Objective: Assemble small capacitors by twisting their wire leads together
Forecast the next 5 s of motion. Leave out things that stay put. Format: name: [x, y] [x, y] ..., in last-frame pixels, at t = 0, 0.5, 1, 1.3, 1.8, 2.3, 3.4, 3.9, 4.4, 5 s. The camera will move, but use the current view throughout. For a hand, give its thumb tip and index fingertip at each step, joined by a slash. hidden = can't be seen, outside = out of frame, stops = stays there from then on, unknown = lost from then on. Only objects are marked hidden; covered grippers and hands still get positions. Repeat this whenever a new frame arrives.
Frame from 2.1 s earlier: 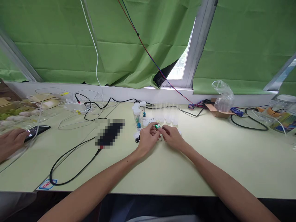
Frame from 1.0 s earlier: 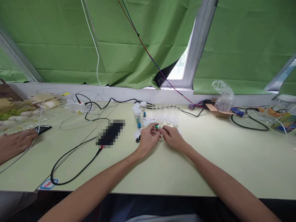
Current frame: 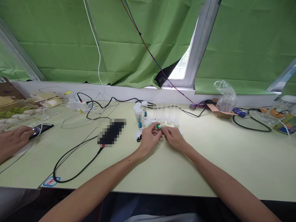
left hand: [163, 129]/[162, 126] [162, 128]/[161, 124] [162, 129]/[161, 125] [162, 128]/[161, 124] [162, 129]/[160, 124] [159, 126]/[157, 121] [160, 128]/[160, 123] stops
right hand: [162, 127]/[166, 138] [161, 128]/[163, 130] [162, 127]/[165, 134] [161, 127]/[162, 128] [162, 127]/[164, 133] [161, 128]/[161, 126] [161, 128]/[162, 128] [163, 125]/[164, 133] [162, 127]/[162, 130] [161, 128]/[162, 128]

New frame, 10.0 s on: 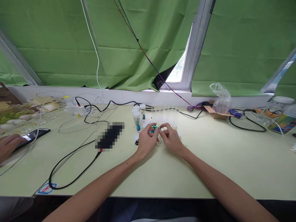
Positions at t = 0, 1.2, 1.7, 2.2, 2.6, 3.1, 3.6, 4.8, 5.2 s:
small green circuit board with capacitors and wire leads: [155, 128] [157, 127] [157, 127] [157, 128] [158, 129] [157, 128] [160, 127] [160, 130] [161, 131]
left hand: [159, 128]/[157, 125] [161, 129]/[158, 124] [160, 130]/[159, 124] [160, 131]/[158, 124] [161, 132]/[159, 125] [160, 131]/[159, 125] [160, 128]/[157, 127] [159, 126]/[157, 136] [160, 126]/[157, 137]
right hand: [160, 130]/[160, 130] [161, 129]/[161, 130] [161, 128]/[161, 130] [161, 128]/[161, 131] [162, 127]/[162, 135] [161, 129]/[160, 132] [163, 125]/[163, 132] [164, 125]/[164, 138] [164, 124]/[165, 139]

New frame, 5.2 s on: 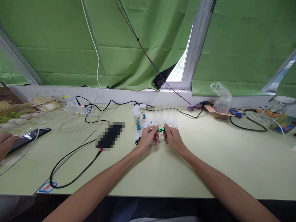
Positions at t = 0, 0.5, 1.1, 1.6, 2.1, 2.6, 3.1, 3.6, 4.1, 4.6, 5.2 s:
right hand: [165, 124]/[166, 139] [164, 125]/[163, 133] [163, 126]/[165, 134] [165, 124]/[166, 139] [163, 126]/[165, 134] [165, 124]/[167, 138] [161, 128]/[161, 126] [164, 127]/[163, 130] stops

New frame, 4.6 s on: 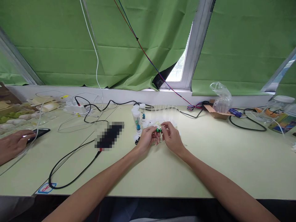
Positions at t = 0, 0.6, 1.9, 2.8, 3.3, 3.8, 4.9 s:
right hand: [162, 127]/[161, 127] [165, 125]/[162, 129] [163, 125]/[162, 130] [163, 125]/[165, 137] [164, 125]/[165, 135] [162, 127]/[164, 134] [160, 128]/[160, 130]

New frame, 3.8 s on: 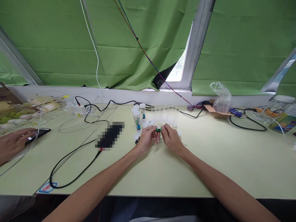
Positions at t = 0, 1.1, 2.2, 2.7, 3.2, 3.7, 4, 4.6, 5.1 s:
right hand: [162, 127]/[164, 134] [160, 128]/[160, 130] [164, 124]/[167, 141] [160, 128]/[160, 132] [161, 128]/[165, 135] [162, 127]/[165, 136] [161, 127]/[165, 136] [158, 132]/[161, 134] [159, 133]/[159, 128]

